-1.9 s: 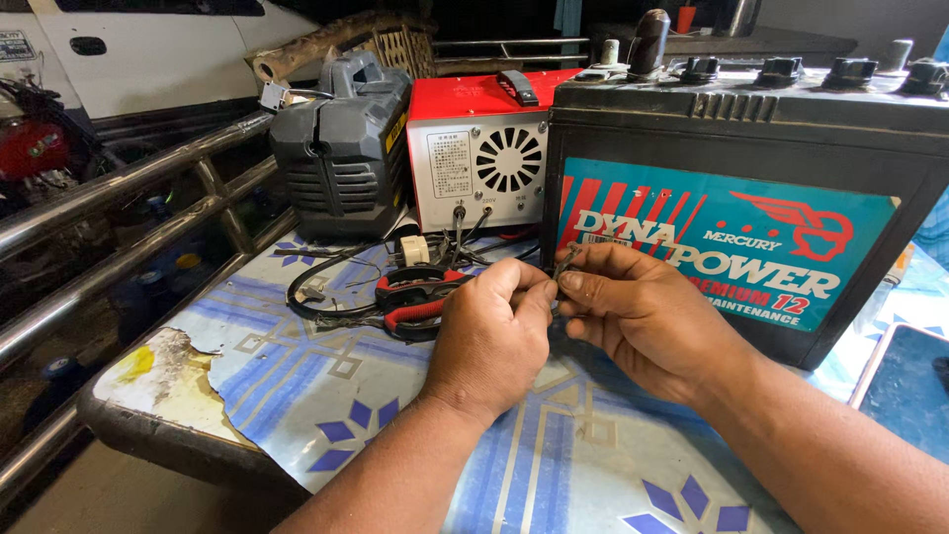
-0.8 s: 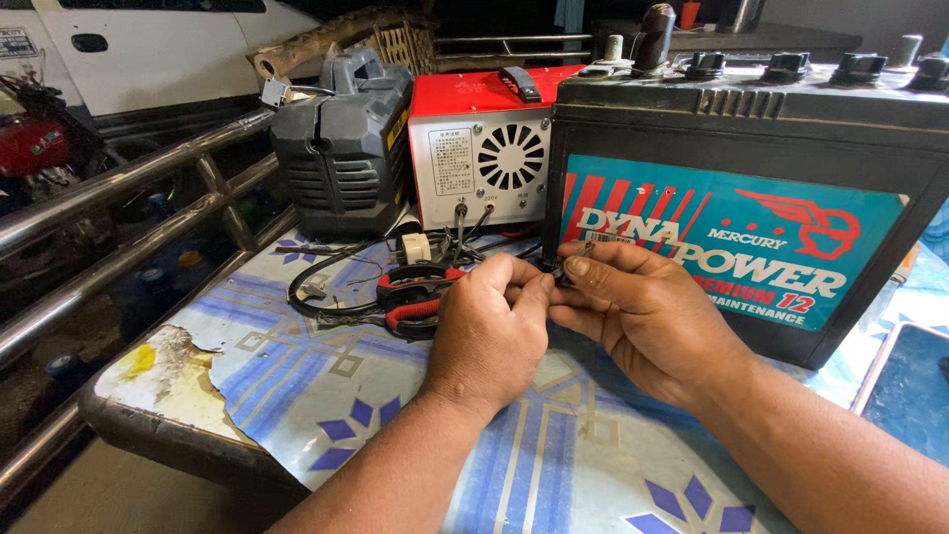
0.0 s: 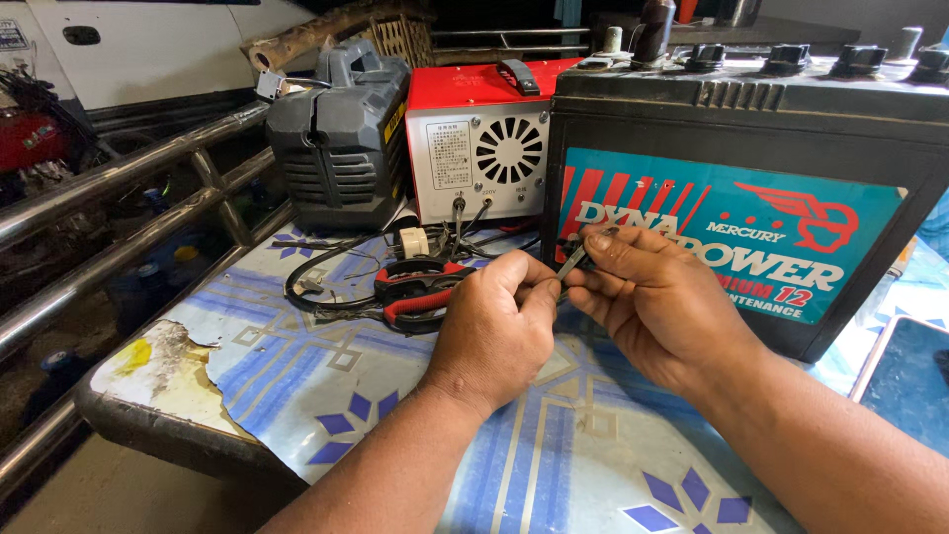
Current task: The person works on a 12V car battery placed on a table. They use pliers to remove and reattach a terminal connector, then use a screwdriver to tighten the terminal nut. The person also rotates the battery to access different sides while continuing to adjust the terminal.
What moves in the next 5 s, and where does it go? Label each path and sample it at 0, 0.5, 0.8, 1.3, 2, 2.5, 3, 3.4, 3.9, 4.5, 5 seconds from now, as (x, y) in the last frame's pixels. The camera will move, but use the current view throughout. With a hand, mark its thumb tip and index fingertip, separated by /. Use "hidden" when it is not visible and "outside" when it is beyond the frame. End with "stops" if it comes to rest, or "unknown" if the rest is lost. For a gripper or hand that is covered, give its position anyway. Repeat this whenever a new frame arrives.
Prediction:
small black and metal terminal connector: (578, 258) (575, 266) (570, 291) (557, 300) (557, 292) (560, 284) (563, 276) (562, 264) (547, 304) (537, 300) (551, 280)
left hand: (556, 283)/(553, 291) (549, 280)/(553, 287) (546, 286)/(550, 283) (547, 285)/(550, 290) (548, 290)/(552, 291) (548, 283)/(549, 291) (546, 296)/(555, 303) (541, 300)/(540, 314) (526, 297)/(527, 296) (528, 296)/(533, 303) (538, 290)/(536, 300)
right hand: (605, 233)/(591, 239) (606, 237)/(591, 246) (598, 266)/(576, 271) (576, 296)/(566, 300) (564, 295)/(557, 284) (570, 284)/(564, 284) (579, 256)/(572, 257) (593, 233)/(573, 240) (571, 273)/(557, 283) (542, 290)/(538, 296) (567, 259)/(558, 269)

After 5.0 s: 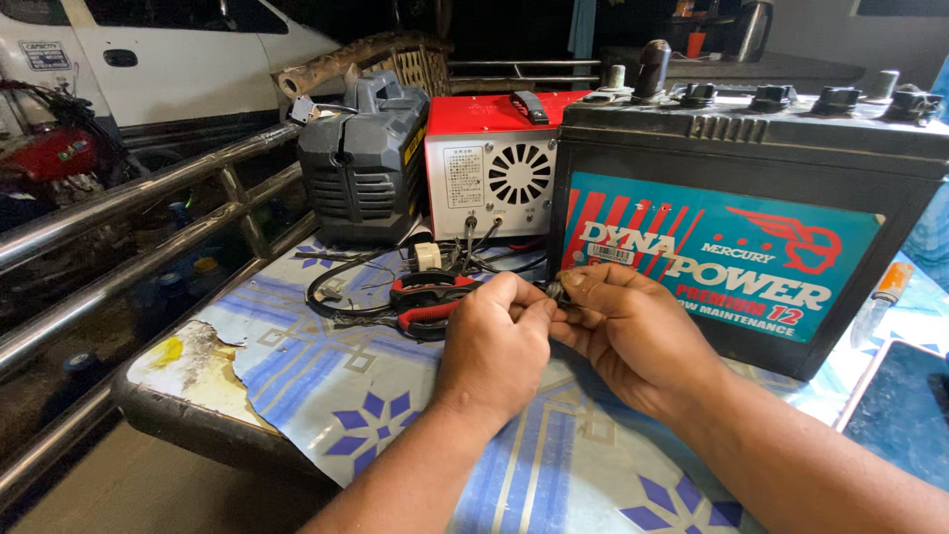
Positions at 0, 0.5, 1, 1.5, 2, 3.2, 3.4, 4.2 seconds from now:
small black and metal terminal connector: (559, 292) (555, 289) (548, 287) (553, 286) (550, 287) (554, 286) (555, 285) (559, 216)
left hand: (547, 301)/(545, 310) (549, 297)/(545, 308) (543, 293)/(544, 306) (545, 293)/(546, 308) (542, 294)/(545, 309) (549, 298)/(540, 307) (553, 302)/(544, 307) (531, 301)/(526, 296)
right hand: (575, 273)/(566, 283) (581, 269)/(571, 274) (570, 283)/(547, 278) (569, 276)/(569, 265) (566, 277)/(562, 279) (569, 288)/(555, 278) (570, 287)/(554, 279) (577, 220)/(567, 208)

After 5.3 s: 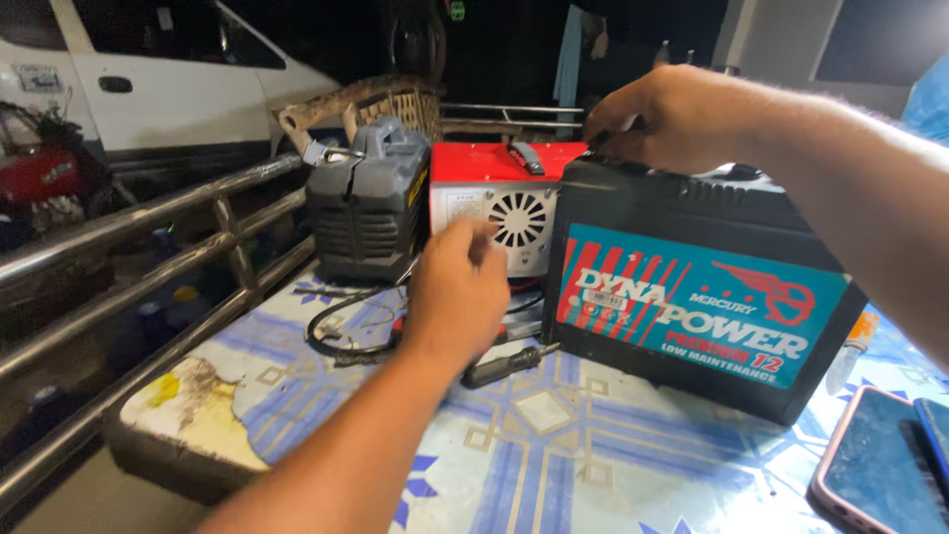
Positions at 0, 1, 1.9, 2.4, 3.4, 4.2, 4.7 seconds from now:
left hand: (495, 249)/(489, 231) (570, 174)/(571, 156) (565, 208)/(568, 187) (560, 240)/(547, 213) (585, 164)/(578, 150) (598, 154)/(590, 141) (591, 142)/(594, 147)
right hand: (609, 152)/(585, 135) (595, 154)/(578, 135) (587, 160)/(576, 145) (598, 163)/(587, 139) (602, 151)/(593, 137) (605, 144)/(607, 140) (608, 140)/(611, 142)

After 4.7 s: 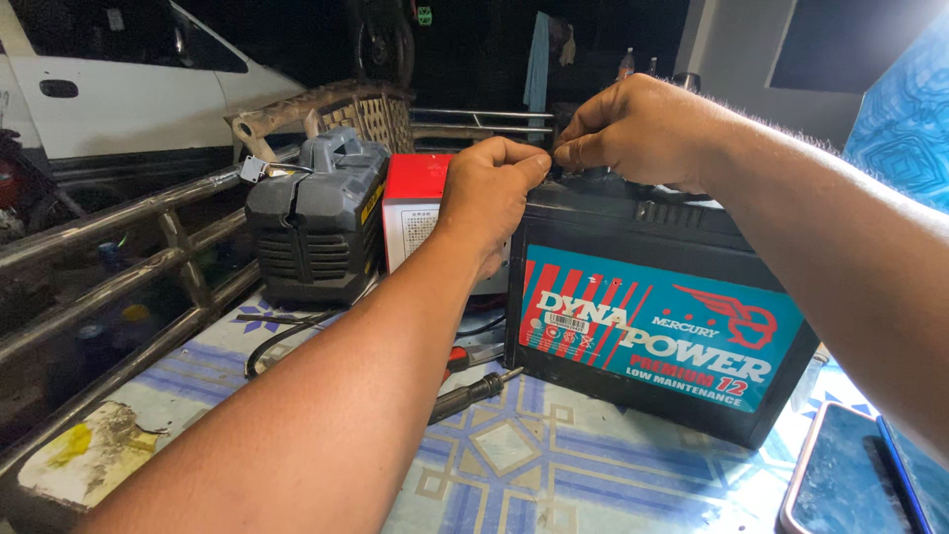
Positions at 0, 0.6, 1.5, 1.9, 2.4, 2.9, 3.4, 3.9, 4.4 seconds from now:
left hand: (546, 159)/(550, 163) (541, 158)/(549, 163) (545, 156)/(555, 160) (561, 149)/(555, 162) (550, 154)/(556, 163) (548, 155)/(553, 159) (538, 160)/(551, 159) (533, 163)/(544, 172) (536, 161)/(547, 184)
right hand: (563, 156)/(568, 157) (560, 151)/(566, 158) (564, 162)/(570, 147) (566, 156)/(575, 144) (566, 162)/(575, 159) (561, 161)/(556, 144) (547, 166)/(564, 159) (554, 165)/(546, 154) (545, 160)/(569, 156)

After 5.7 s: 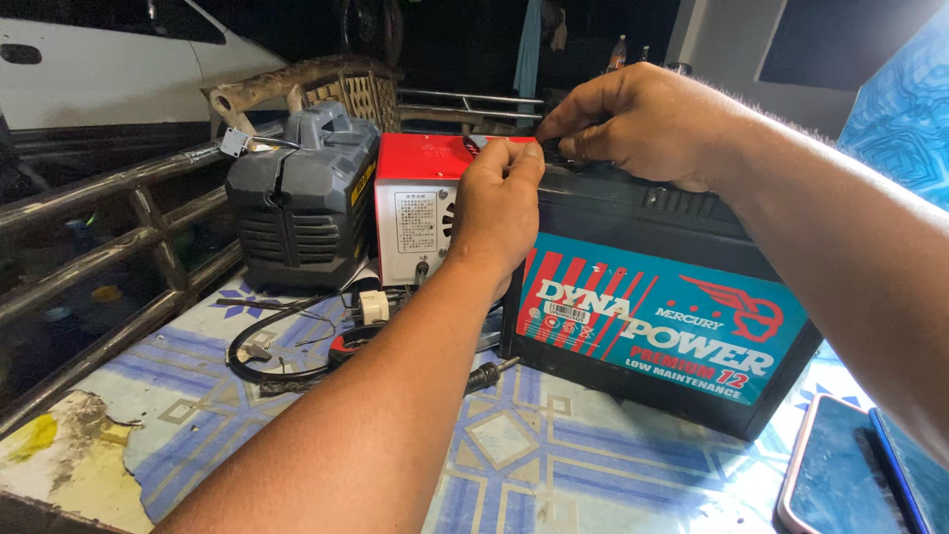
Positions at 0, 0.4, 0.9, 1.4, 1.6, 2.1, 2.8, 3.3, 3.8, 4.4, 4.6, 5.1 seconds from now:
small black and metal terminal connector: (553, 151) (550, 148) hidden hidden hidden (574, 145) (562, 148) (553, 151) stops
black 12V car battery with teal label: (666, 294) (666, 294) (666, 294) (666, 294) (666, 294) (685, 292) (680, 288) (667, 284) (669, 291) (666, 291) (686, 297) (676, 303)
red and black handled scissors: (350, 346) (350, 346) (350, 346) (350, 346) (350, 346) (350, 346) (350, 346) (350, 346) (350, 346) (350, 346) (350, 346) (394, 359)
left hand: (535, 145)/(548, 169) (534, 145)/(547, 166) (537, 144)/(548, 167) (533, 145)/(544, 168) (536, 145)/(545, 164) (569, 143)/(564, 151) (559, 133)/(569, 137) (562, 262)/(546, 262) (596, 280)/(545, 273) (491, 307)/(488, 289) (448, 334)/(450, 314) (432, 363)/(417, 337)
right hand: (565, 151)/(548, 134) (562, 152)/(547, 138) (547, 146)/(557, 131) (555, 152)/(549, 139) (552, 151)/(554, 140) (584, 216)/(604, 87) (564, 255)/(581, 164) (703, 350)/(811, 237) (672, 355)/(867, 259) (682, 364)/(886, 280) (678, 367)/(850, 272) (510, 404)/(502, 346)

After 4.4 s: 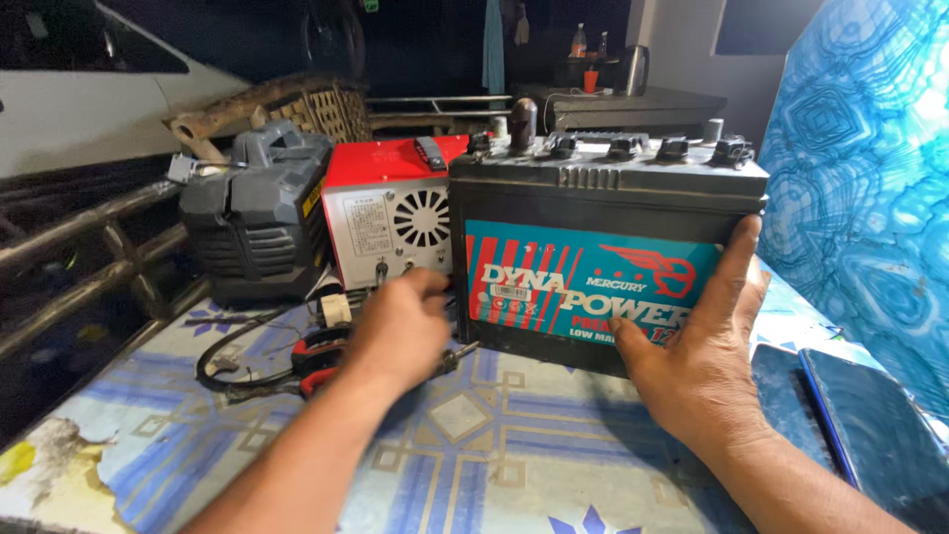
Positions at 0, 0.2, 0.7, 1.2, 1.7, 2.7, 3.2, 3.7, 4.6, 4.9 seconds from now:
red and black handled scissors: (329, 360) (329, 360) (338, 361) (386, 360) (386, 360) (371, 359) (368, 367) (365, 375) (393, 360) (410, 357)
black handled screwdriver: (446, 360) (446, 360) (446, 360) (414, 398) (496, 438) stops
left hand: (447, 298)/(445, 282) (410, 329)/(411, 310) (396, 357)/(381, 336) (388, 298)/(377, 291) (397, 275)/(393, 281) (410, 385)/(422, 358) (401, 402)/(395, 376) (431, 365)/(409, 353) (377, 394)/(379, 379) (415, 348)/(420, 317)
right hand: (625, 327)/(775, 224) (620, 330)/(742, 221) (468, 384)/(458, 332) (442, 380)/(441, 350) (450, 356)/(457, 331) (503, 353)/(507, 353) (501, 298)/(525, 316) (480, 327)/(489, 316) (494, 341)/(493, 331) (481, 334)/(491, 288)

